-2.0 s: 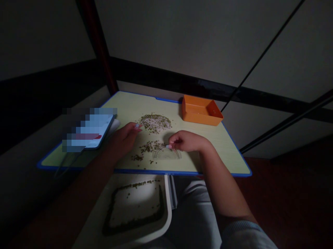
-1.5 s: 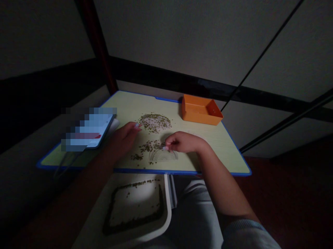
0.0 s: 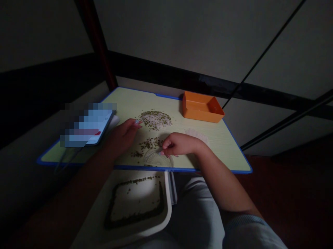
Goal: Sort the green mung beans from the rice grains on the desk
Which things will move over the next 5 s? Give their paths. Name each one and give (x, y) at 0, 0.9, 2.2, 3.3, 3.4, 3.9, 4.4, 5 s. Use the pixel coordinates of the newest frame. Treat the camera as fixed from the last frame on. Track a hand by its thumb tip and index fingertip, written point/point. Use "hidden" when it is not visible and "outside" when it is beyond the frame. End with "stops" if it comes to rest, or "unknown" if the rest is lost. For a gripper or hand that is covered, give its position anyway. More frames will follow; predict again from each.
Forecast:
clear plastic protractor: (159, 160) (158, 159) (153, 145) (149, 186) (153, 180) (155, 178) (153, 168) (162, 155)
small pink stick: (141, 122) (140, 122) (139, 121) (141, 120) (140, 119) (139, 120) (134, 117) (135, 117)
left hand: (137, 124)/(140, 127) (137, 124)/(140, 126) (135, 122)/(138, 124) (137, 121)/(140, 122) (137, 121)/(139, 122) (135, 120)/(138, 122) (130, 118)/(136, 120) (130, 118)/(136, 120)
right hand: (161, 155)/(170, 157) (160, 154)/(169, 156) (156, 139)/(166, 143) (153, 184)/(160, 196) (160, 181)/(164, 193) (165, 182)/(163, 188) (162, 177)/(156, 174) (164, 160)/(163, 155)

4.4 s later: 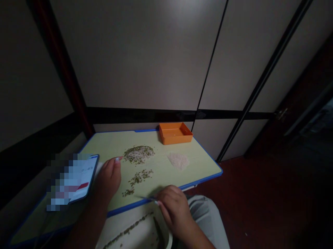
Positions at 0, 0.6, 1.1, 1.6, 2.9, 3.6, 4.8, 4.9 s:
clear plastic protractor: (148, 199) (153, 186) (153, 186) (152, 188) (150, 177) (137, 170) (140, 182) (148, 174)
small batch of mung beans and rice: (139, 178) (139, 178) (139, 178) (139, 178) (145, 173) (141, 172) (142, 178) (144, 177)
right hand: (157, 203)/(152, 203) (156, 190)/(154, 186) (161, 189)/(157, 187) (159, 193)/(155, 190) (153, 179)/(153, 179) (141, 167)/(144, 169) (145, 179)/(146, 180) (152, 172)/(153, 175)

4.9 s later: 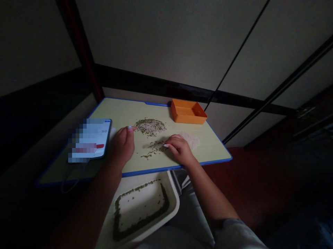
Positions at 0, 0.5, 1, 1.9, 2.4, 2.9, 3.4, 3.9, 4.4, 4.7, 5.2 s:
clear plastic protractor: (159, 146) (167, 143) (160, 146) (180, 150) (175, 150) (173, 154) (172, 154) (167, 159) (161, 164) (175, 154) (173, 155)
right hand: (163, 145)/(163, 148) (174, 140)/(170, 142) (164, 146)/(163, 148) (187, 148)/(182, 146) (182, 149)/(178, 144) (181, 151)/(175, 148) (179, 152)/(174, 149) (175, 155)/(169, 152) (169, 159)/(162, 157) (183, 152)/(177, 150) (182, 150)/(177, 149)

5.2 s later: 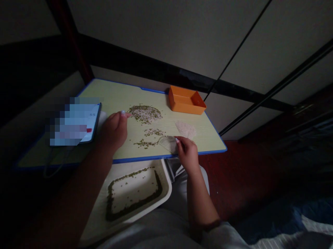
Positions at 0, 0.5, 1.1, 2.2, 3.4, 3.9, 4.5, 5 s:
clear plastic protractor: (168, 144) (169, 143) (166, 142) (164, 145) (160, 143) (159, 145) (159, 144) (155, 144)
right hand: (177, 140)/(172, 138) (177, 140)/(172, 138) (175, 139)/(169, 138) (173, 141)/(167, 140) (169, 142)/(163, 139) (168, 144)/(162, 140) (168, 143)/(162, 140) (161, 145)/(158, 141)

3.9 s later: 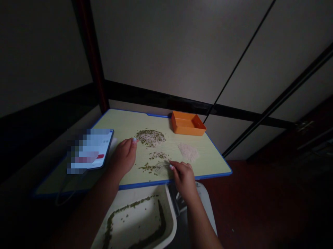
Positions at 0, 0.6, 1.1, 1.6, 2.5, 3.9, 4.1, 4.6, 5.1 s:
clear plastic protractor: (164, 169) (163, 167) (159, 168) (161, 166) (163, 167) (157, 165) (156, 166) (156, 166) (214, 165)
right hand: (172, 167)/(166, 163) (172, 166)/(166, 163) (166, 168)/(162, 164) (168, 165)/(165, 162) (171, 163)/(165, 161) (164, 163)/(159, 161) (163, 163)/(159, 161) (163, 163)/(159, 161) (205, 147)/(188, 156)

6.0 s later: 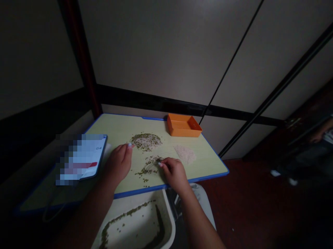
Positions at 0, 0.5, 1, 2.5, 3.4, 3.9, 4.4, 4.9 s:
clear plastic protractor: (152, 168) (150, 169) (148, 169) (147, 182) (139, 179) (148, 174) (150, 172) (164, 161)
right hand: (161, 164)/(158, 166) (158, 165)/(156, 167) (155, 164)/(154, 165) (153, 174)/(151, 175) (145, 172)/(144, 174) (155, 169)/(155, 170) (158, 167)/(157, 168) (172, 159)/(170, 161)

